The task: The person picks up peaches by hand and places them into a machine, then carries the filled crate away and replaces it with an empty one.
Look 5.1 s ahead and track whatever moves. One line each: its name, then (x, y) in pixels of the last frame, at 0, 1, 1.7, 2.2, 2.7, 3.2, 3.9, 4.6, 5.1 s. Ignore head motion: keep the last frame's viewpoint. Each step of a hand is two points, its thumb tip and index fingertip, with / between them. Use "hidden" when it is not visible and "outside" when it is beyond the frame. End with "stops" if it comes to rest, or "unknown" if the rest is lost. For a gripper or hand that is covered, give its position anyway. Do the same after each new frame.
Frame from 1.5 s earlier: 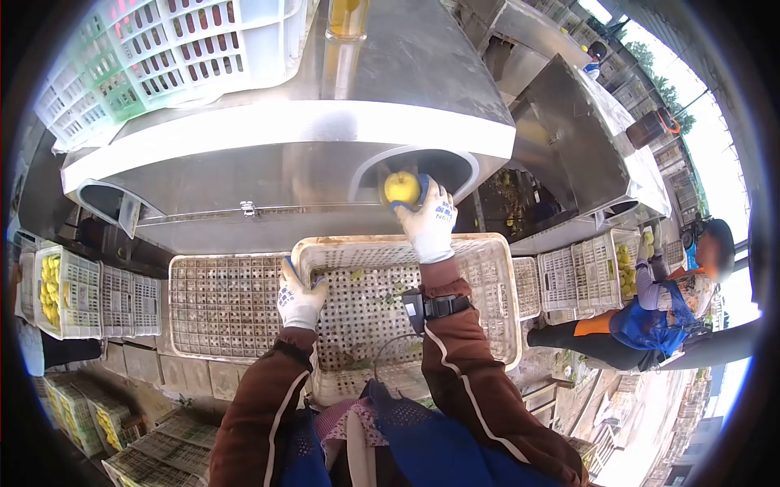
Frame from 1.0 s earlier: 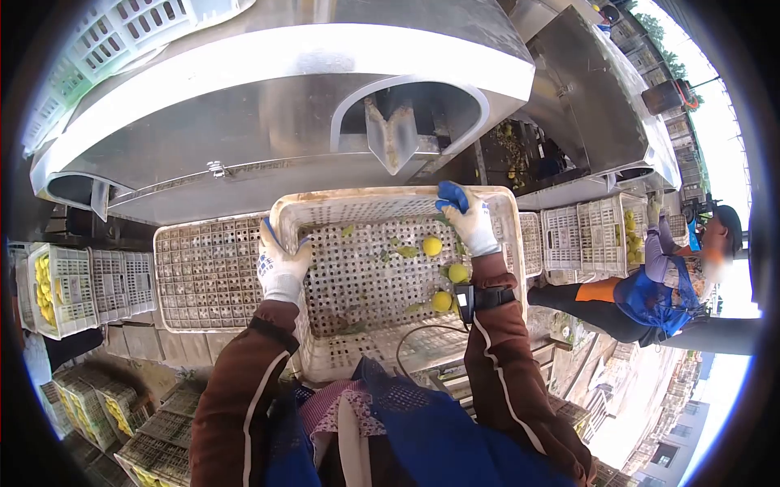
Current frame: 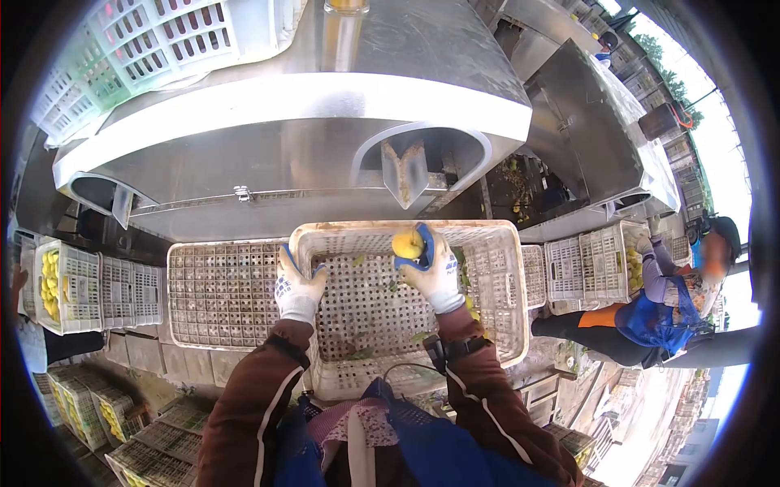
yellow peach: hidden hidden hidden hidden (436, 273) (392, 269) (337, 317) (409, 185) (419, 131)
right hand: (400, 261)/(423, 225) (454, 305)/(458, 300) (406, 203)/(423, 161) (398, 185)/(433, 157) (444, 293)/(442, 276) (425, 284)/(422, 258) (338, 327)/(331, 299) (388, 201)/(436, 168) (409, 187)/(448, 150)

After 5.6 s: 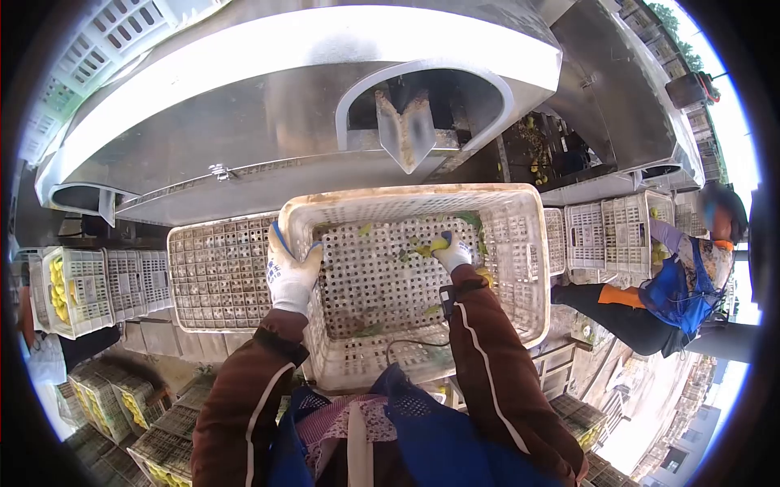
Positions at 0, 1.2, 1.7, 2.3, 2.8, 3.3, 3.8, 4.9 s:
dirty white plastic crate: (408, 280) (413, 283) (412, 286) (412, 287) (412, 285) (416, 283) (418, 281) (470, 388)
yellow peach: hidden hidden (432, 191) (402, 104) hidden hidden hidden hidden
yellow peach: (468, 307) (468, 307) hidden hidden hidden (418, 145) hidden hidden
left hand: (316, 248)/(270, 224) (313, 247)/(277, 224) (315, 248)/(267, 226) (317, 249)/(268, 225) (316, 247)/(273, 224) (317, 250)/(269, 225) (313, 245)/(272, 222) (416, 386)/(429, 341)
right hand: (437, 251)/(450, 233) (475, 281)/(476, 273) (426, 210)/(452, 167) (400, 128)/(440, 92) (468, 308)/(469, 291) (408, 175)/(449, 122) (407, 229)/(471, 168) (416, 411)/(423, 402)

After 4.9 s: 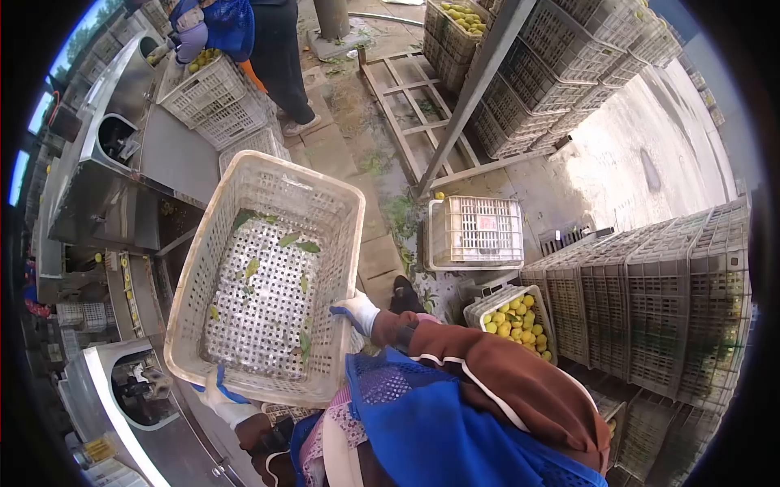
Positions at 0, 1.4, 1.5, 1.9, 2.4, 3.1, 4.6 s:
dirty white plastic crate: (266, 280) (518, 171) (525, 170) (526, 192) (481, 222) (482, 221) (476, 239)
left hand: (219, 369)/(196, 362) (408, 128)/(411, 104) (420, 135)/(430, 121) (512, 211)/(519, 197) (461, 257)/(470, 245) (422, 237)/(417, 236) (436, 230)/(425, 227)
right hand: (331, 307)/(333, 294) (503, 224)/(499, 206) (522, 225)/(520, 211) (527, 261)/(519, 262) (491, 254)/(503, 272) (500, 253)/(510, 257) (514, 269)/(510, 272)

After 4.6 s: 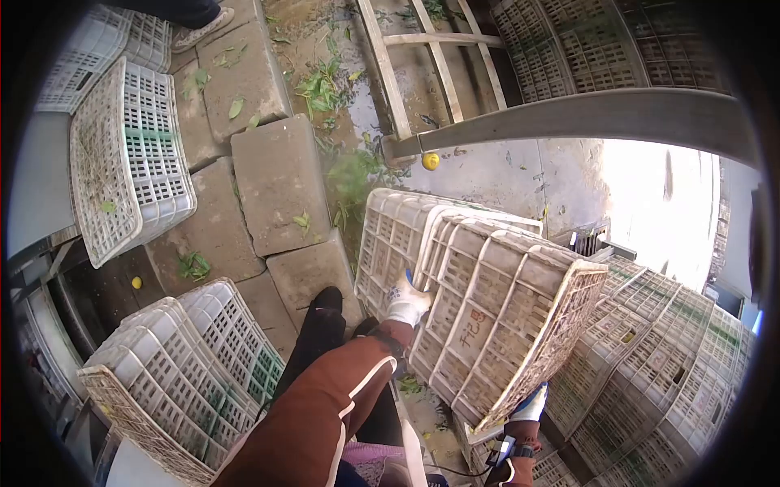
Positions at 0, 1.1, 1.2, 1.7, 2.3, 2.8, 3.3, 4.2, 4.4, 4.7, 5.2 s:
dirty white plastic crate: (506, 319) outside outside hidden hidden hidden hidden hidden hidden outside outside
right hand: (546, 381)/(536, 370) outside outside (540, 419)/(561, 308) unknown

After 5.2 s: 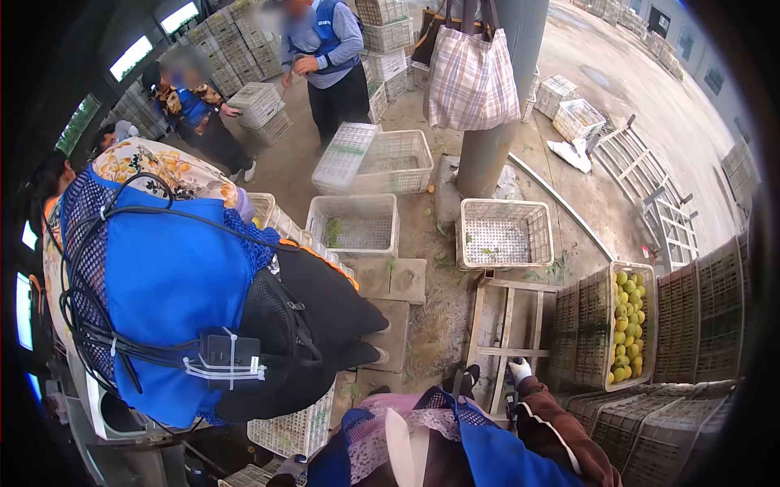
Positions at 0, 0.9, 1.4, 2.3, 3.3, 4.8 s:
left hand: (313, 465)/(305, 462) (290, 438)/(288, 431) outside outside unknown
right hand: (506, 363)/(507, 361) outside outside outside outside unknown

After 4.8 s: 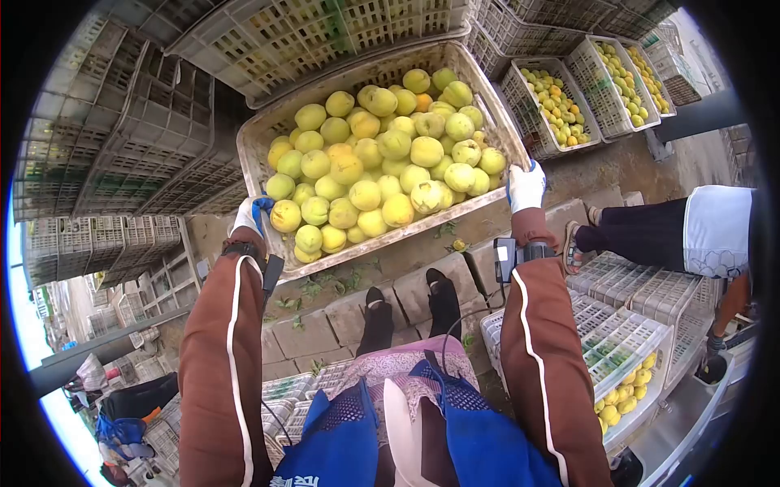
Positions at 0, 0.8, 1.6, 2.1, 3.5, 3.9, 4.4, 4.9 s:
crate full of peaches: (380, 158) (369, 211) (360, 222) (368, 240) (288, 403) (320, 477) (343, 465) (322, 477)
left hand: (271, 202)/(276, 201) (303, 307)/(302, 308) (271, 294)/(279, 292) (260, 277)/(266, 278) (307, 468)/(310, 462) outside (445, 458)/(445, 452) (401, 478)/(395, 473)
right hand: (512, 166)/(516, 161) (506, 156)/(516, 129) (462, 128)/(468, 141) (517, 165)/(509, 174) (226, 327)/(247, 328) (238, 473)/(243, 468) (261, 484)/(266, 478) (263, 486)/(266, 483)

